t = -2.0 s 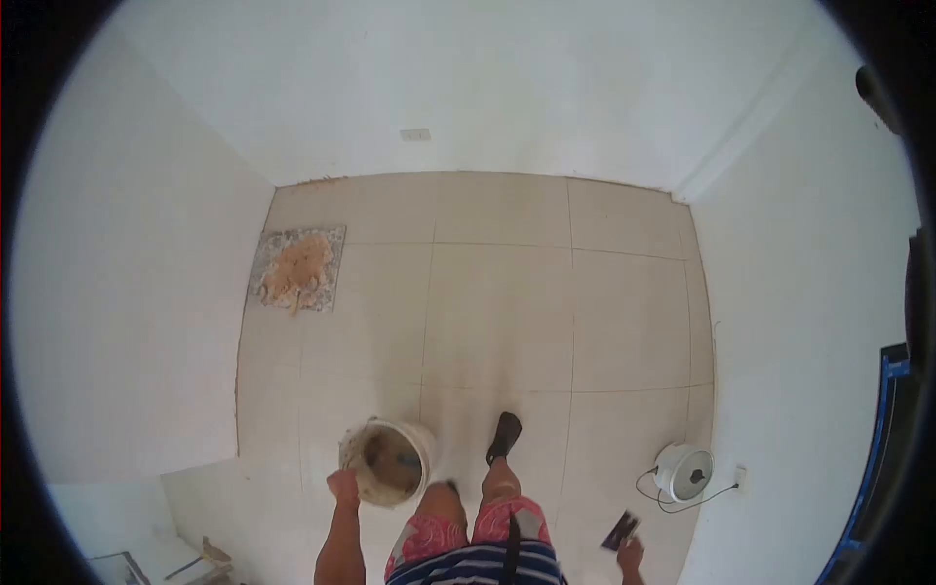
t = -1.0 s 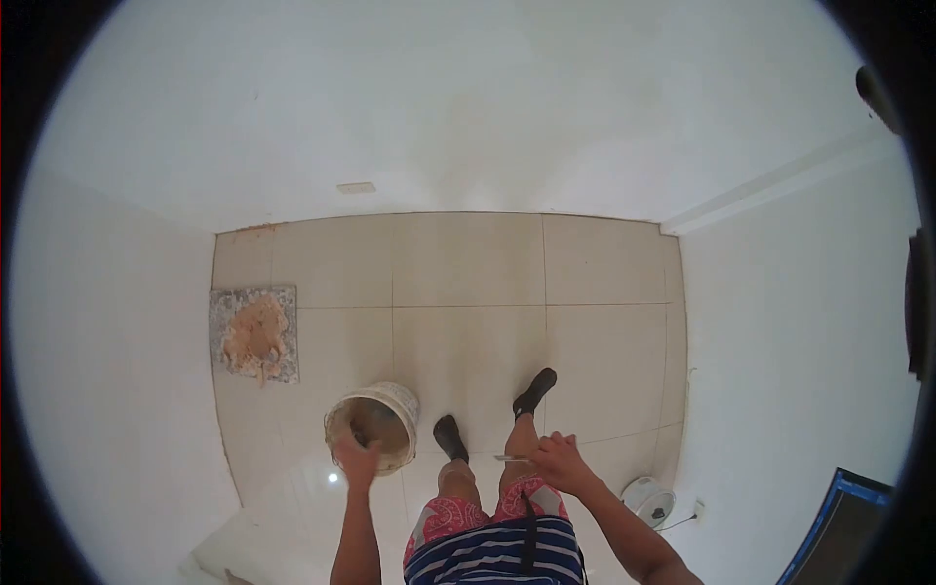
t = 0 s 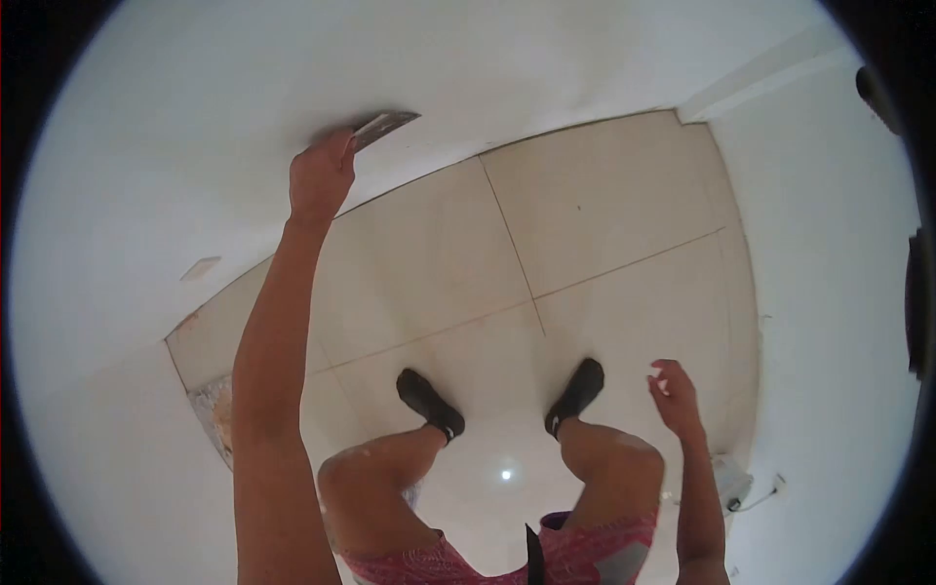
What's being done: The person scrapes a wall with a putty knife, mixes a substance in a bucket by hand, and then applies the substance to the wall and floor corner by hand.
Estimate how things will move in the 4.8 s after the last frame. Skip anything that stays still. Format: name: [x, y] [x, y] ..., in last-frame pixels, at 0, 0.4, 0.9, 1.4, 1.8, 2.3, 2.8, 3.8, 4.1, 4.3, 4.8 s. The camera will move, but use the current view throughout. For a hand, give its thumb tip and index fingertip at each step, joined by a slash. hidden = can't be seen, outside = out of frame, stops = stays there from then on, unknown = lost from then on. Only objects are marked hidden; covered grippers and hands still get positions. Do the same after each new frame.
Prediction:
metal putty knife: [380, 127] [416, 130] [432, 133] [382, 176] [533, 118] [501, 131] [513, 134] [491, 145] stops
left hand: [349, 151]/[351, 147] [394, 153]/[398, 146] [410, 155]/[413, 147] [389, 190]/[391, 197] [510, 140]/[505, 140] [481, 152]/[474, 158] [496, 155]/[491, 157] [486, 158]/[481, 151] [490, 155]/[480, 151] stops
right hand: [650, 383]/[654, 371] [630, 313]/[633, 304] [603, 305]/[603, 297] [607, 300]/[608, 293] [597, 302]/[599, 294] [573, 386]/[579, 382] [575, 385]/[580, 379] [578, 392]/[583, 388] stops

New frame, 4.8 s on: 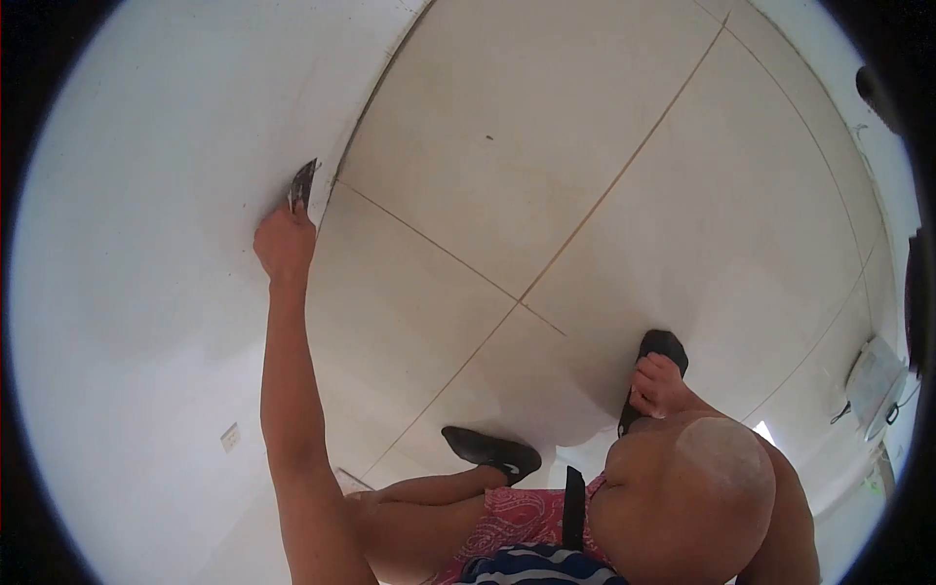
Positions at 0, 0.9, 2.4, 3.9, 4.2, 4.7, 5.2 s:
metal putty knife: [301, 187] [319, 179] [331, 156] outside outside outside outside
left hand: [303, 203]/[295, 214] [311, 198]/[304, 210] [324, 174]/[316, 184] outside/[405, 6] outside outside outside
right hand: [634, 399]/[638, 388] [637, 397]/[643, 391] [703, 202]/[711, 189] [767, 116]/[779, 114] stops

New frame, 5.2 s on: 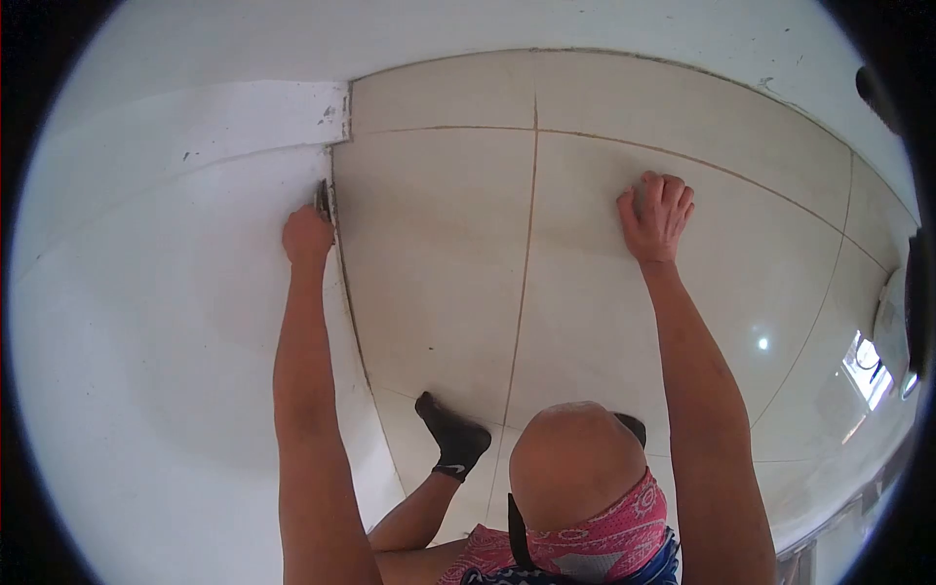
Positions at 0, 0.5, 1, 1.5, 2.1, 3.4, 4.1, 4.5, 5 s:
metal putty knife: [322, 199] [342, 260] [329, 237] [331, 228] [325, 190] [334, 249] [341, 247] [329, 209] [334, 207]
left hand: [324, 217]/[317, 221] [345, 279]/[341, 278] [333, 257]/[330, 253] [331, 247]/[328, 246] [323, 210]/[320, 207] [330, 262]/[325, 253] [344, 260]/[340, 263] [330, 224]/[323, 225] [335, 218]/[328, 216]

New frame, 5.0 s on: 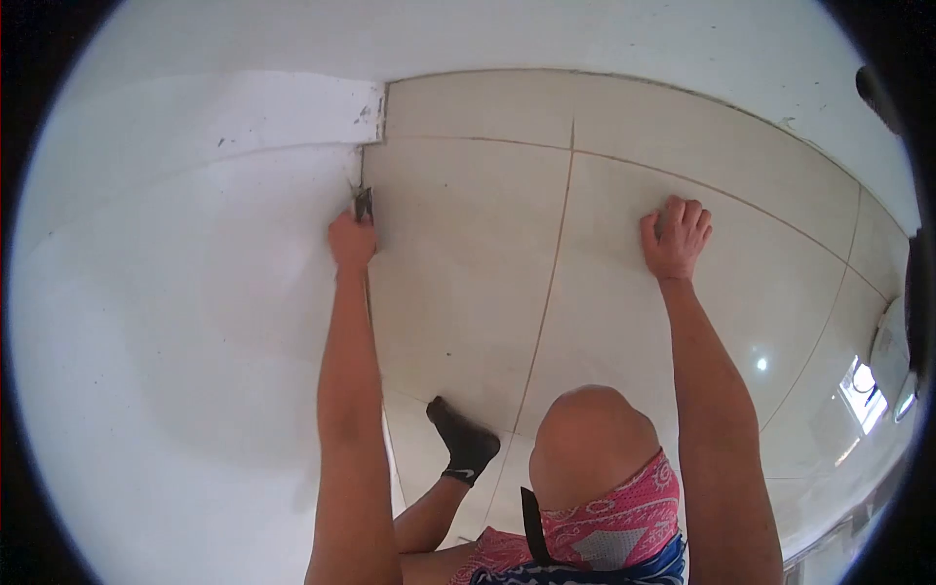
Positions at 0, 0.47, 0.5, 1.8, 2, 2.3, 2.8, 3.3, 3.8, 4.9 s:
metal putty knife: [363, 206] [349, 220] [356, 219] [376, 192] [354, 181] [366, 178] [377, 171] [356, 159] [364, 168] [364, 158]
left hand: [364, 218]/[356, 216] [352, 234]/[343, 231] [356, 231]/[347, 228] [376, 209]/[371, 208] [363, 199]/[360, 200] [372, 204]/[369, 203] [372, 187]/[370, 186] [357, 172]/[351, 167] [368, 188]/[362, 187] [375, 180]/[369, 177]

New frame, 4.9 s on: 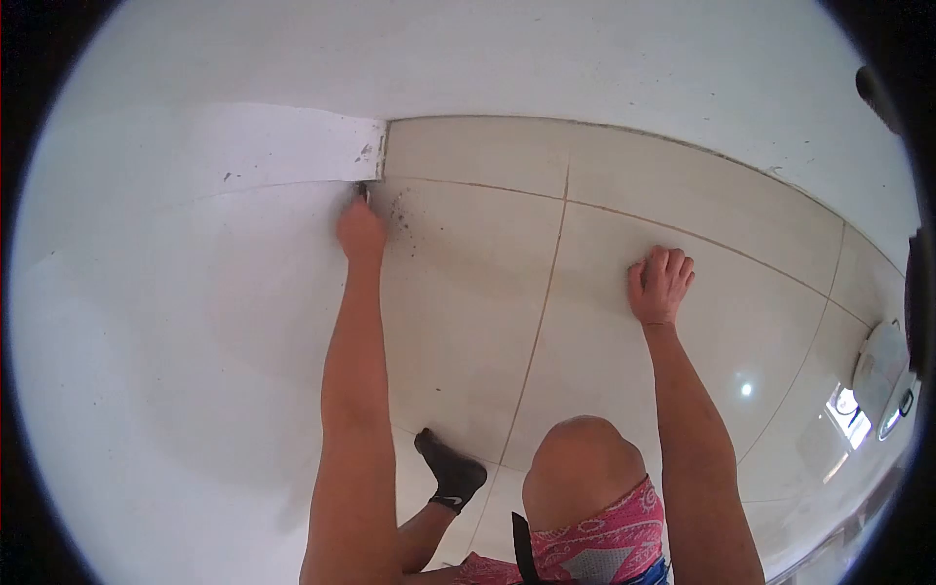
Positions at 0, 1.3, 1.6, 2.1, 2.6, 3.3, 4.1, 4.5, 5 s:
metal putty knife: [363, 195] [384, 199] [392, 159] [403, 154] [379, 140] [380, 143] [370, 326] [417, 344] [389, 427]
left hand: [373, 218]/[367, 214] [383, 226]/[378, 205] [398, 183]/[395, 173] [397, 171]/[393, 168] [372, 153]/[367, 154] [376, 161]/[368, 159] [369, 346]/[366, 329] [421, 370]/[412, 357] [395, 442]/[386, 432]

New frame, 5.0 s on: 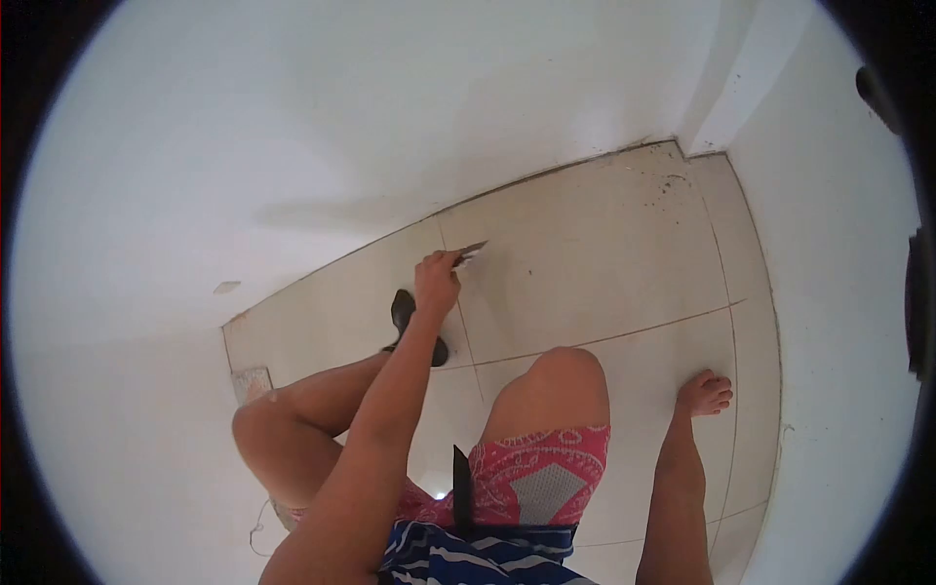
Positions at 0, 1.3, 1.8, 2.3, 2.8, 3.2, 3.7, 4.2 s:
metal putty knife: [467, 256] [405, 246] [417, 207] [444, 231] [445, 216] [445, 205] [489, 235] hidden
left hand: [452, 271]/[458, 256] [409, 248]/[401, 252] [410, 216]/[409, 213] [444, 249]/[448, 235] [445, 239]/[451, 221] [435, 225]/[446, 214] [483, 258]/[484, 243] [535, 271]/[532, 267]

